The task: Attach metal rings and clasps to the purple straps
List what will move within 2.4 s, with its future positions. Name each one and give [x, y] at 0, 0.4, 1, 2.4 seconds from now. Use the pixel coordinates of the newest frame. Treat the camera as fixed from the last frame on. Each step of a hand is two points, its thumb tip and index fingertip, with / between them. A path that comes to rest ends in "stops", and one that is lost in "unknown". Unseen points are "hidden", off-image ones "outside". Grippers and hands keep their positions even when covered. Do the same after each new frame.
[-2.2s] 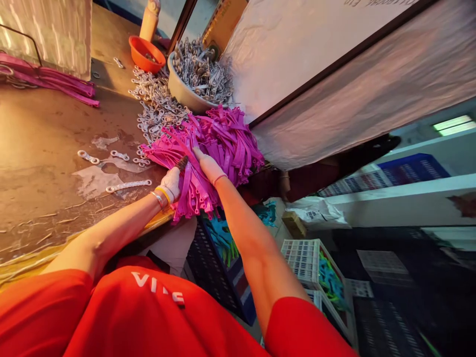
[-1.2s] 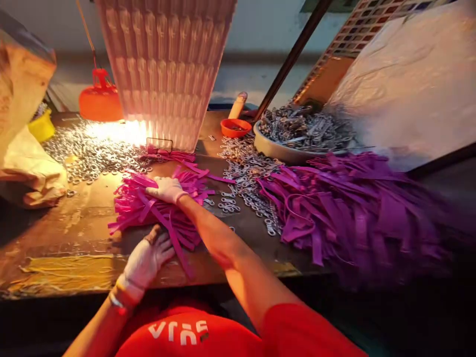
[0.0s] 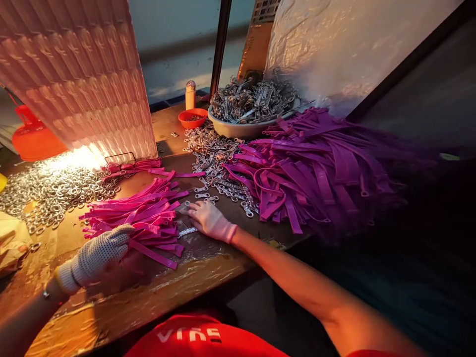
magenta strap: [190, 175] [190, 175] [181, 144] [150, 171]
right hand: [191, 219]/[189, 216] [196, 182]/[193, 179] [177, 151]/[176, 152] [159, 185]/[155, 176]

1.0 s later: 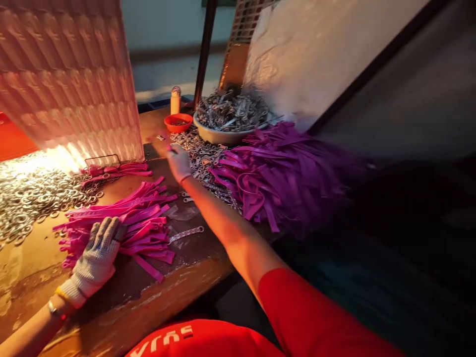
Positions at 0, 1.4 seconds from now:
magenta strap: [171, 149] [141, 176]
left hand: [108, 257]/[126, 228] [123, 238]/[134, 222]
right hand: [167, 155]/[165, 156] [151, 190]/[147, 181]

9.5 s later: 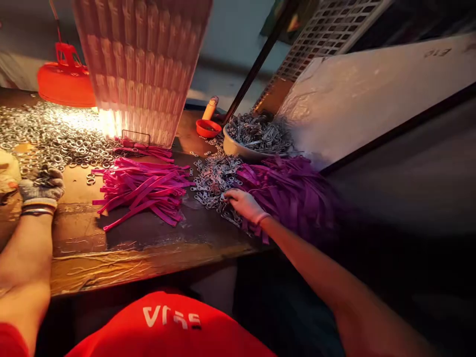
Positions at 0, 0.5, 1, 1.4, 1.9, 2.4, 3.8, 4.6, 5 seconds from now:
handful of metal rings: [45, 178] [70, 199] [96, 221] [146, 241] [135, 233] [138, 234] [142, 255] [103, 250] [96, 306]
small bunch of metal clasps: [225, 198] [225, 203] [192, 210] [154, 218] [160, 215] [146, 222] hidden hidden hidden
single metal ring: hidden hidden hidden hidden hidden hidden [127, 226] [127, 226] [132, 247]
right hand: [231, 199]/[222, 196] [227, 205]/[225, 208] unknown

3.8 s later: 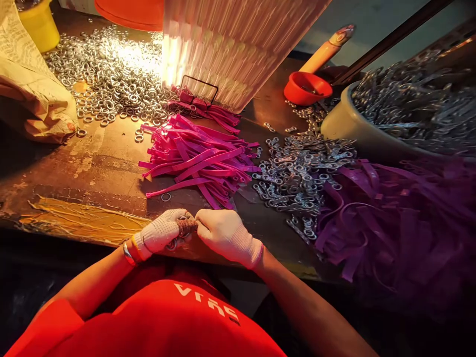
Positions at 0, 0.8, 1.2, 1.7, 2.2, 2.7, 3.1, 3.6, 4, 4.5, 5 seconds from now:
handful of metal rings: [179, 234] [141, 215] [129, 265] [134, 269] [139, 273] [143, 276] [135, 271] [165, 228] hidden hidden hidden
small bunch of metal clasps: hidden hidden hidden hidden [173, 288] [160, 311] [195, 265] [190, 236] [215, 190] [196, 206] [185, 208]
single metal ring: [166, 196] [166, 196] [167, 217] hidden hidden hidden hidden hidden hidden hidden hidden
left hand: [200, 223]/[192, 231] [144, 196]/[150, 198] [138, 236]/[141, 247] unknown
right hand: [199, 221]/[202, 230] [171, 213]/[168, 211] [168, 234]/[164, 229] [163, 272]/[159, 267] [169, 291]/[157, 282] [159, 317]/[147, 316] [206, 266]/[195, 259] [195, 235]/[190, 228] [215, 191]/[213, 190] [196, 208]/[196, 208] [185, 210]/[187, 209]

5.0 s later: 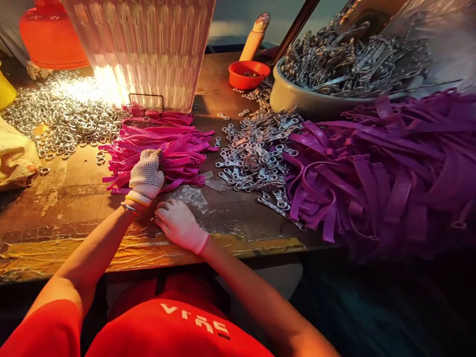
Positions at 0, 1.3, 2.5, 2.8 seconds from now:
handful of metal rings: hidden [126, 260] [128, 238] [148, 243]
small bunch of metal clasps: [155, 218] [163, 223] [167, 249] hidden
magenta strap: hidden [140, 222] [153, 239] [176, 244]
left hand: [157, 169]/[161, 151] [142, 240]/[142, 244] [140, 216]/[147, 217] [161, 221]/[158, 239]
right hand: [155, 221]/[158, 219] [162, 223]/[164, 223] [165, 248]/[158, 246] [173, 229]/[165, 222]

